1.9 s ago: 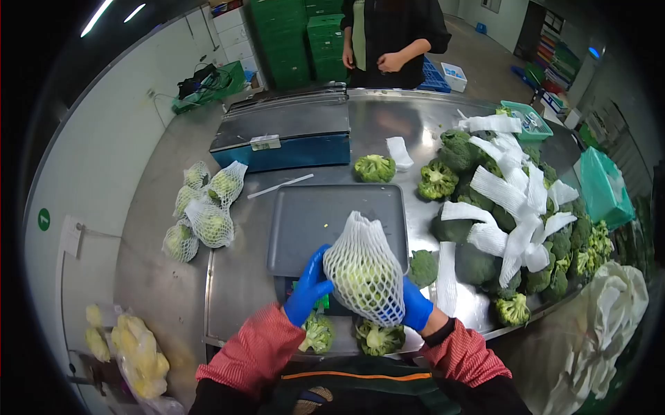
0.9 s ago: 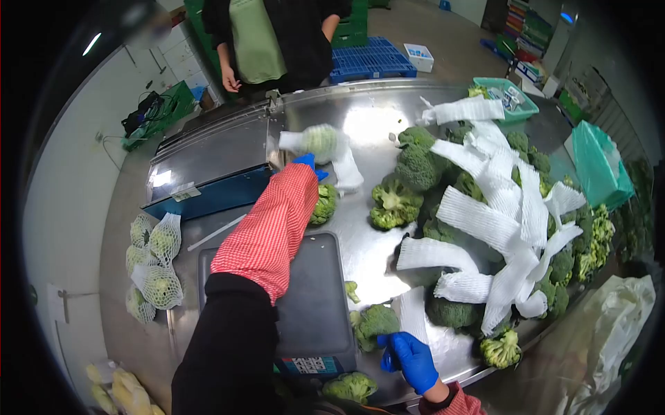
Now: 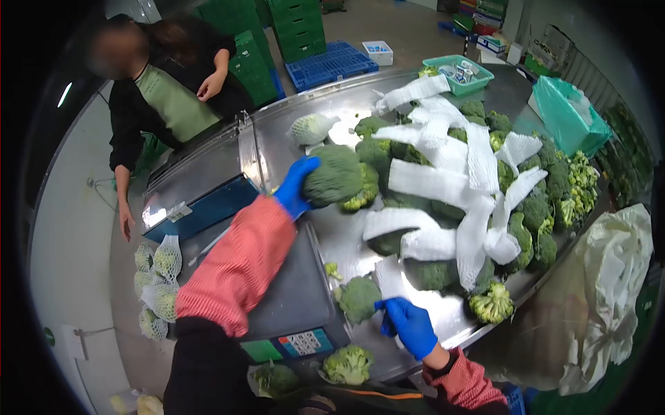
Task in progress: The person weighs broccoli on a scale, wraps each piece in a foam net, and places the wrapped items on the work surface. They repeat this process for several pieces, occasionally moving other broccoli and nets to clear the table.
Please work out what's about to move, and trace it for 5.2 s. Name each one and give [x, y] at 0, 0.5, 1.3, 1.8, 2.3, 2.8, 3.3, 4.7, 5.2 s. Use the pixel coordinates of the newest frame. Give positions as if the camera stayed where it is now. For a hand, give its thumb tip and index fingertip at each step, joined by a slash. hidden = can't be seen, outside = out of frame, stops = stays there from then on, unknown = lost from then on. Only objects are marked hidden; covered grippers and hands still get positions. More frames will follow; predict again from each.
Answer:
broccoli head: [332, 174] [286, 288] [275, 283] [261, 295] [265, 302] [264, 310] stops
white foam net sleeve: [400, 220] [381, 225] [237, 335] [243, 366] [269, 388] [294, 397] [306, 406] [251, 391] [257, 381]
left hand: [313, 158]/[328, 163] [252, 264]/[250, 259] [202, 332]/[201, 318] [234, 357]/[236, 334] [255, 366]/[257, 354] [279, 373]/[294, 370] [273, 369]/[285, 363] [238, 372]/[246, 374] [227, 359]/[239, 368]
right hand: [390, 304]/[379, 308] [382, 233]/[382, 232] [270, 283]/[285, 269] [243, 316]/[258, 296] [241, 361]/[239, 335] [285, 376]/[287, 376] [277, 379]/[284, 369] [260, 384]/[261, 381] [251, 375]/[254, 368]

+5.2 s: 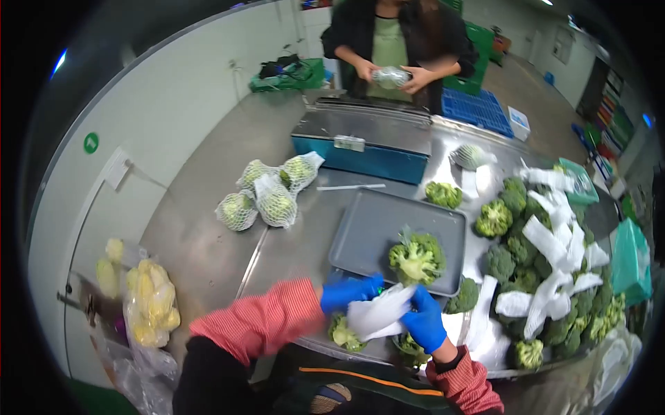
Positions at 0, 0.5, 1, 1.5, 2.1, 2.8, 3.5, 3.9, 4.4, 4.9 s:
broccoli head: [417, 258] [417, 258] [417, 258] [406, 335] [454, 220] [452, 169] stops
white foam net sleeve: [379, 313] [390, 342] [424, 254] [406, 335] [454, 224] [452, 168] stops
broccoli head: [494, 218] [494, 218] [494, 218] [494, 218] [494, 218] [489, 220] [441, 251] [430, 245] stops
white foam net sleeve: [470, 184] [470, 184] [470, 184] [470, 184] [470, 184] [475, 184] [450, 198] [426, 279] [403, 339] [397, 337]
left hand: [375, 279]/[378, 292] [398, 299]/[407, 291] [400, 228]/[388, 228] [387, 291]/[404, 296] [442, 202]/[445, 199] [473, 197]/[475, 189] [436, 184]/[438, 195] [402, 285]/[417, 274] [426, 302]/[434, 302] [400, 296]/[409, 298]
right hand: [396, 302]/[400, 297] [394, 337]/[388, 331] [468, 250]/[457, 256] [434, 318]/[419, 315] [484, 241]/[456, 259] [495, 215]/[494, 214] [465, 249]/[482, 216] [464, 273]/[466, 252] [435, 306]/[441, 302] [418, 316]/[407, 317]

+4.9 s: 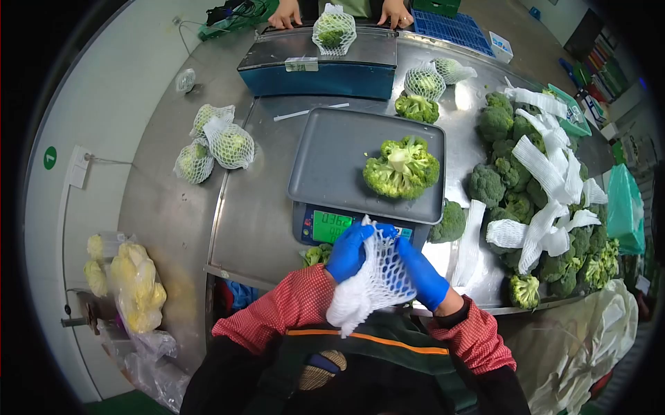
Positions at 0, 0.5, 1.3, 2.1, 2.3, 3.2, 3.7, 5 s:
broccoli head: [401, 168] [401, 168] [389, 280] [391, 291] [405, 219] [454, 108] [461, 99] [461, 99]
white foam net sleeve: [372, 278] [399, 172] [392, 278] [388, 289] [405, 219] [456, 112] [462, 100] [462, 100]
left hand: [370, 228]/[382, 230] [357, 175]/[362, 181] [344, 251]/[362, 250] [355, 242]/[376, 250] [368, 212]/[386, 208] [449, 104]/[442, 85] [495, 161]/[484, 146] [429, 226]/[434, 201]
right hand: [392, 254]/[380, 255] [445, 136]/[442, 142] [453, 240]/[436, 241] [428, 270]/[412, 271] [442, 230]/[423, 223] [466, 183]/[466, 176] [502, 193]/[503, 198] [469, 256]/[477, 252]

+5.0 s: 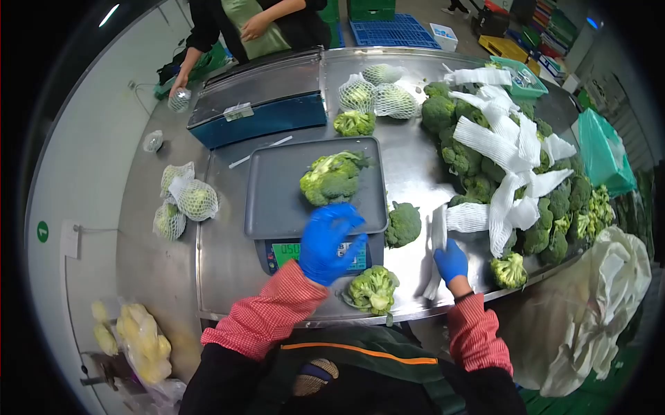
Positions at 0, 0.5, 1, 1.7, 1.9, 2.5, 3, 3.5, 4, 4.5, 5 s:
broccoli head: [332, 178] [332, 178] [332, 178] [359, 191] [367, 195] [372, 191] [389, 194] [367, 188] [347, 182] stops
white foam net sleeve: [439, 249] [376, 298] [331, 293] [357, 200] [368, 204] [370, 235] [338, 245] [312, 252] [304, 238] [315, 297] [305, 317]
small broccoli floret: hidden hidden hidden hidden hidden hidden hidden [367, 196] [435, 291] stops
left hand: [360, 237]/[357, 213] [385, 269]/[390, 254] [328, 243]/[346, 230] [371, 221]/[352, 177] [375, 227]/[362, 179] [379, 233]/[371, 182] [382, 221]/[390, 167] [377, 189]/[371, 160] [326, 173]/[324, 159] [325, 263]/[333, 257] [322, 273]/[335, 268]
right hand: [437, 252]/[445, 246] [396, 250]/[407, 232] [339, 266]/[346, 265] [373, 180]/[380, 184] [378, 187]/[387, 193] [385, 194]/[401, 194] [391, 195]/[404, 191] [362, 193]/[386, 185] [426, 264]/[445, 244] [337, 261]/[344, 249] [326, 285]/[328, 283]

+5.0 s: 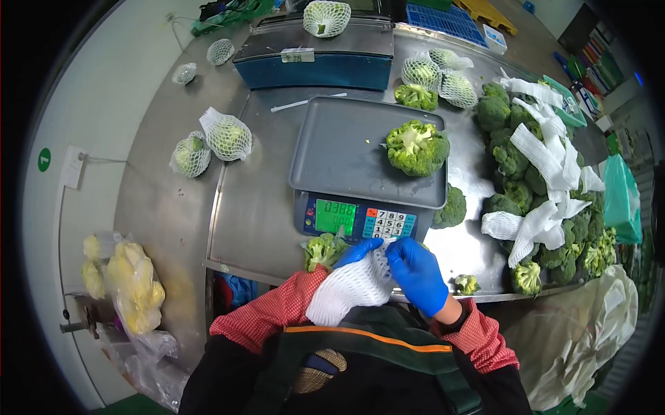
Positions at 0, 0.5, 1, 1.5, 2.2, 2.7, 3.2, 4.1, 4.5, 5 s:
broccoli head: [417, 148] [417, 148] [411, 180] [397, 262] [388, 147] [426, 154] [466, 138] [454, 118] stops
white foam net sleeve: [353, 284] [421, 227] [414, 175] [397, 262] [387, 154] [426, 156] [466, 140] [454, 120] stops
small broccoli head: [450, 206] [450, 206] [450, 206] [450, 206] [450, 206] [450, 206] [450, 206] [450, 204] [472, 219] [472, 219]
broccoli head: [501, 204] [501, 204] [501, 204] [501, 204] [501, 204] [501, 204] [501, 204] [501, 204] [507, 196] [509, 221]
left hand: [375, 240]/[391, 236] [382, 214]/[388, 209] [386, 129]/[401, 155] [358, 211]/[382, 210] [351, 153]/[344, 164] [418, 152]/[400, 116] [410, 137]/[415, 130] [440, 228]/[445, 221] [452, 253]/[454, 247] [438, 239]/[441, 230]
right hand: [390, 253]/[390, 251] [455, 201]/[447, 192] [470, 163]/[449, 165] [414, 263]/[404, 243] [455, 156]/[444, 175] [446, 156]/[443, 145] [478, 135]/[474, 135] [452, 223]/[473, 196] [496, 204]/[502, 202] [508, 223]/[526, 207]

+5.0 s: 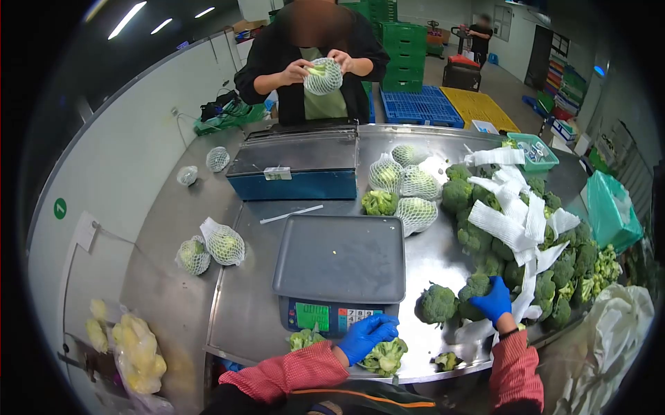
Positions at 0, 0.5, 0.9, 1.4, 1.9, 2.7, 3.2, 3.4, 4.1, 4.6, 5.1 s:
broccoli head: [476, 296] [367, 250] [373, 274] [385, 278] stops
broccoli wrapped in foam net: [322, 76] [322, 76] [322, 76] [347, 176] [380, 241] [428, 326] [435, 343] [435, 338] [437, 339] [440, 338] [428, 352]
left hand: [391, 328]/[396, 320] [361, 268]/[353, 245] [325, 277]/[316, 252] [328, 182]/[330, 176] [372, 263]/[357, 228] [422, 300]/[439, 312] [430, 324]/[425, 327] [422, 320]/[420, 322] [420, 325]/[424, 323] [435, 337]/[433, 320] [429, 330]/[432, 321]
right hand: [472, 299]/[490, 278] [368, 277]/[379, 249] [383, 306]/[394, 280] [400, 282]/[402, 264] [389, 256]/[419, 222] [459, 348]/[474, 324] [463, 345]/[463, 342] [466, 342]/[462, 340] [466, 354]/[470, 338] [456, 354]/[464, 340] [450, 372]/[457, 351]

